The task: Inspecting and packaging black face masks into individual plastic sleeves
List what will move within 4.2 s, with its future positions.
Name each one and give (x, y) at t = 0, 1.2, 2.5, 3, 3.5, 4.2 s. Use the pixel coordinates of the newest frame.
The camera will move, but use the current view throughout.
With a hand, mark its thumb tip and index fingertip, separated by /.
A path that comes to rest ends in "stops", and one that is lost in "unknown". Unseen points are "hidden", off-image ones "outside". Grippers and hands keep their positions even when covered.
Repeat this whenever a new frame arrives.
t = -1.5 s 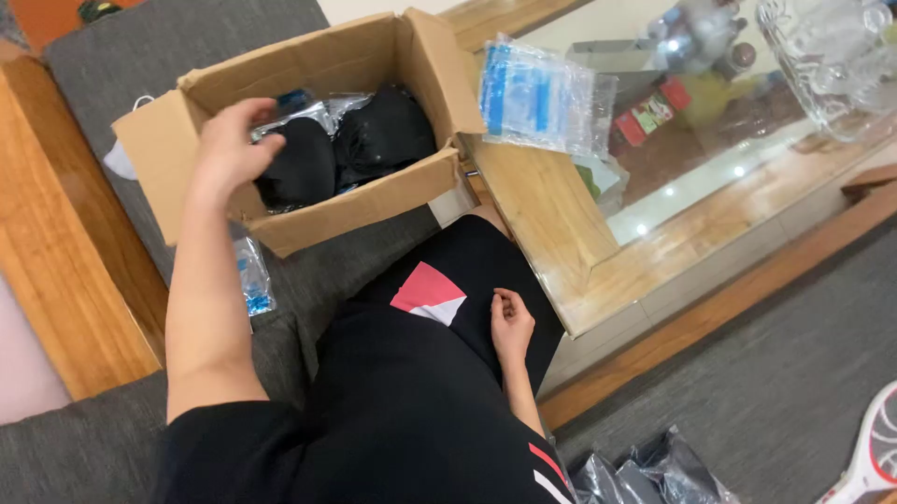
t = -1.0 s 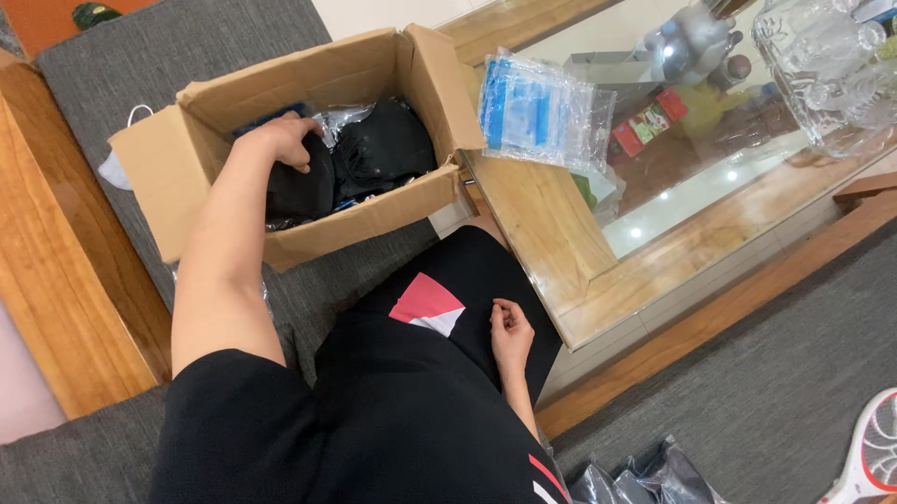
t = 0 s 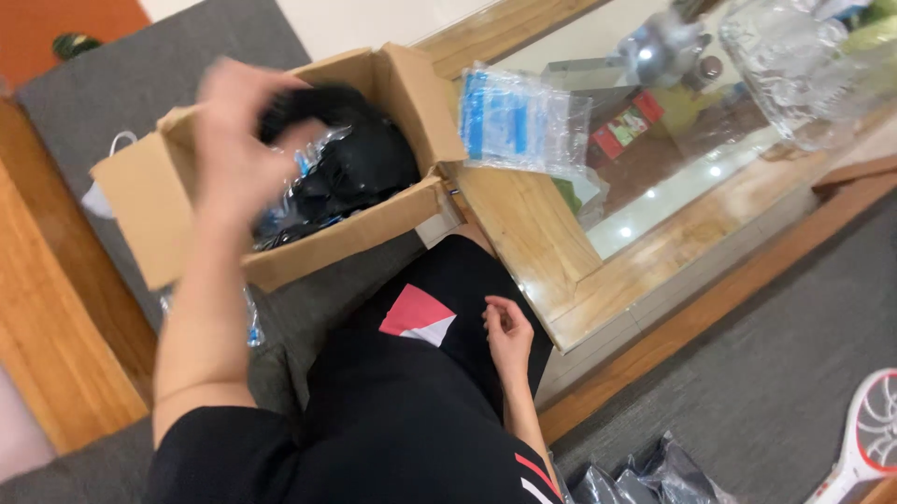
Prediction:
stack of black face masks: (315, 109) (580, 274) (557, 259) (559, 258) (555, 254) (530, 236)
left hand: (319, 123)/(302, 82) (555, 270)/(611, 267) (557, 282)/(558, 258) (561, 281)/(552, 261) (561, 278)/(547, 255) (539, 260)/(528, 239)
right hand: (491, 307)/(486, 300) (577, 291)/(599, 274) (570, 285)/(585, 278) (577, 290)/(617, 280) (571, 286)/(587, 278) (604, 293)/(606, 296)

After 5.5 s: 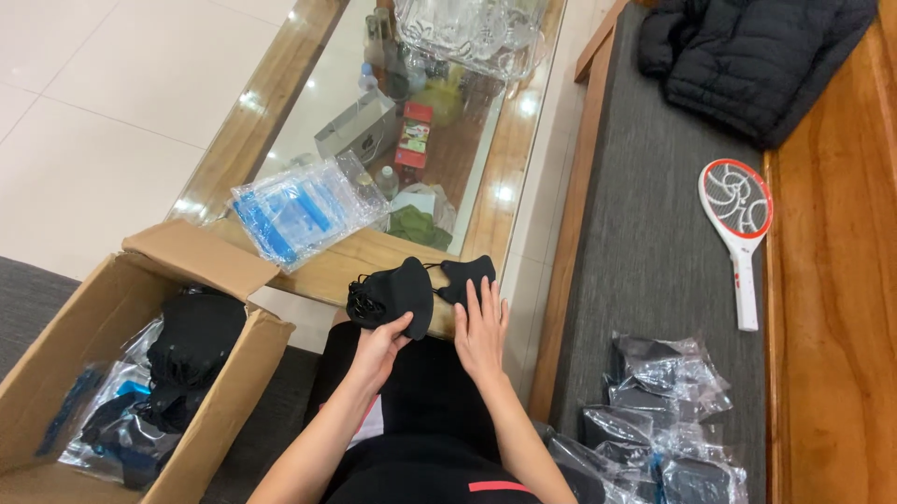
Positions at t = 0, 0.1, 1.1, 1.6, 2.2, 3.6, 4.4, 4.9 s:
stack of black face masks: (394, 298) (397, 298) (399, 300) (400, 302) (371, 299) (399, 304) stops
black face mask: hidden hidden hidden (419, 292) (471, 282) stops
left hand: (415, 313)/(392, 298) (418, 315)/(394, 299) (421, 318)/(401, 305) (429, 318)/(400, 298) (393, 312)/(373, 300) (417, 321)/(392, 301) (419, 318)/(401, 308) (419, 322)/(398, 307)
right hand: (458, 308)/(467, 282) (450, 308)/(463, 278) (428, 317)/(428, 312) (441, 309)/(444, 303) (484, 297)/(485, 298) (460, 300)/(462, 291) (426, 326)/(444, 292) (427, 324)/(427, 318)

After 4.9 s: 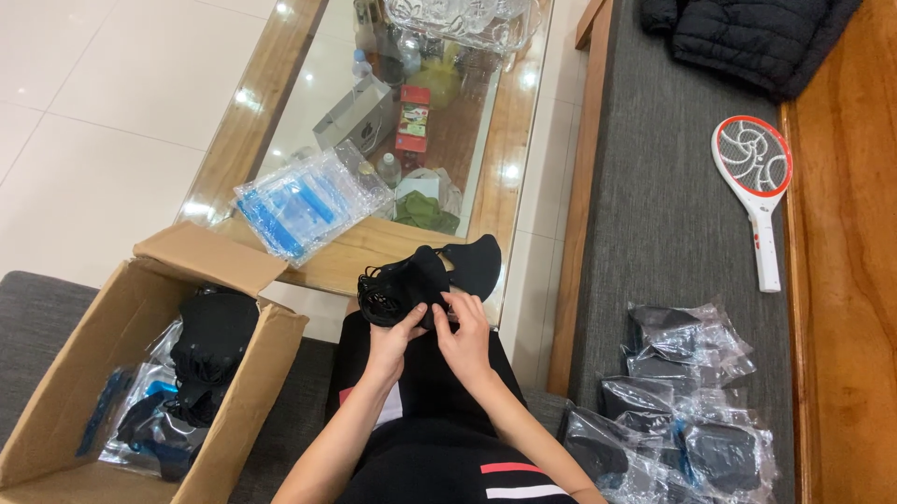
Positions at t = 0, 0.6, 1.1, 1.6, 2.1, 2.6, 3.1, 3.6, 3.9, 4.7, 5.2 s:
stack of black face masks: (402, 291) (401, 290) (383, 289) (390, 291) (394, 291) (411, 290) (416, 296) (417, 305) (405, 300) (388, 286) (389, 287)
black face mask: hidden (411, 282) (469, 260) (473, 263) (472, 266) (478, 259) (478, 259) (478, 259) (478, 259) hidden hidden
black face mask: hidden hidden hidden hidden hidden hidden hidden hidden (424, 288) (465, 258) (475, 264)
left hand: (428, 305)/(408, 292) (429, 307)/(402, 289) (405, 300)/(386, 290) (413, 305)/(393, 295) (417, 308)/(396, 292) (432, 303)/(412, 288) (437, 304)/(421, 294) (440, 321)/(428, 307) (431, 308)/(416, 298) (407, 300)/(388, 293) (411, 301)/(388, 294)
right hand: (435, 305)/(435, 300) (441, 300)/(440, 292) (481, 280)/(486, 279) (490, 280)/(502, 272) (486, 282)/(504, 269) (446, 296)/(461, 269) (442, 294)/(458, 258) (450, 285)/(450, 281) (439, 299)/(442, 292) (478, 281)/(480, 278) (489, 284)/(496, 281)

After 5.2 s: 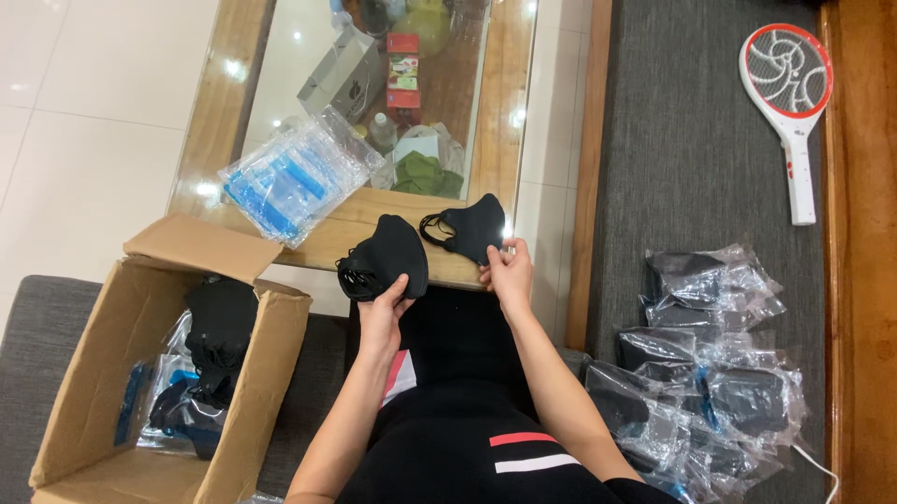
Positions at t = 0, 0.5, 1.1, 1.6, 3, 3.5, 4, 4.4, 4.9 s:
stack of black face masks: (385, 260) (392, 263) (411, 266) (405, 267) (402, 275) (404, 274) (398, 269) (386, 269) (389, 268)
black face mask: hidden hidden hidden hidden hidden (424, 257) (407, 259) (460, 231) (468, 227)
left hand: (409, 274)/(386, 267) (415, 275)/(388, 268) (437, 281)/(413, 263) (429, 278)/(407, 267) (432, 280)/(414, 273) (435, 279)/(419, 274) (429, 281)/(405, 268) (410, 278)/(390, 269) (414, 279)/(393, 270)
right hand: (491, 247)/(498, 244) (484, 250)/(498, 240) (447, 266)/(458, 234) (435, 273)/(446, 238) (439, 275)/(442, 256) (445, 271)/(451, 248) (433, 276)/(431, 267) (477, 245)/(482, 244) (487, 242)/(492, 244)

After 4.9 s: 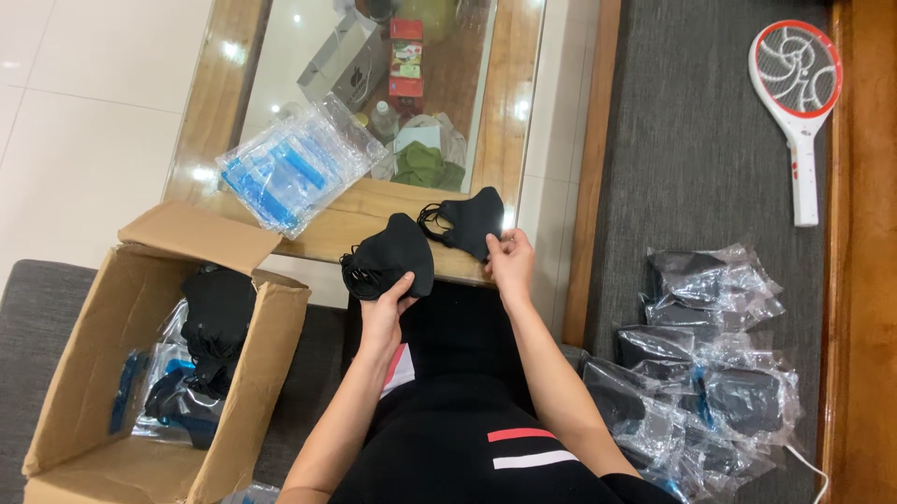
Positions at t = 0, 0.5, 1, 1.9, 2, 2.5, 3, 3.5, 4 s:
stack of black face masks: (390, 260) (404, 264) (414, 290) (399, 310) (398, 303) (408, 284) (407, 291) stops
black face mask: hidden hidden hidden hidden hidden (407, 330) (474, 237) (463, 242) (466, 250)
left hand: (415, 273)/(394, 263) (426, 276)/(405, 262) (432, 307)/(425, 286) (429, 316)/(409, 300) (427, 310)/(405, 294) (434, 309)/(421, 294) (426, 311)/(411, 293) stops
right hand: (490, 237)/(494, 239) (490, 241)/(508, 228) (436, 301)/(451, 261) (429, 324)/(432, 315) (429, 326)/(429, 318) (438, 308)/(433, 307) (490, 244)/(499, 235) (459, 242)/(469, 214) (451, 243)/(457, 214)

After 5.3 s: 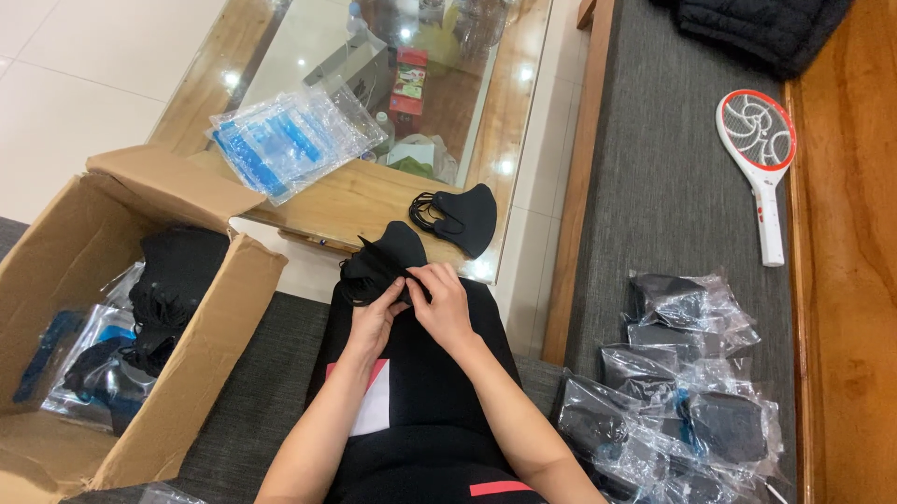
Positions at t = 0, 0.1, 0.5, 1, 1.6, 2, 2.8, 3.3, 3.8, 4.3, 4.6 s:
black face mask: (388, 258) (393, 257) (426, 233) (469, 212) stops
black face mask: hidden hidden hidden hidden hidden hidden hidden hidden hidden (383, 258) (403, 253)
left hand: (404, 281)/(392, 267) (407, 285)/(392, 268) (410, 285)/(391, 264) (410, 287)/(390, 265) (411, 284)/(393, 264) (410, 280)/(395, 262) (428, 292)/(415, 288) (430, 293)/(418, 293) (421, 287)/(409, 281) (405, 283)/(387, 265) (406, 284)/(387, 266)
right hand: (409, 280)/(407, 271) (412, 279)/(405, 272) (444, 251)/(451, 247) (480, 235)/(492, 229) (478, 237)/(490, 228) (422, 266)/(435, 245) (421, 259)/(428, 224) (416, 256)/(420, 251) (416, 263)/(421, 260) (411, 280)/(411, 274) (436, 260)/(438, 254)

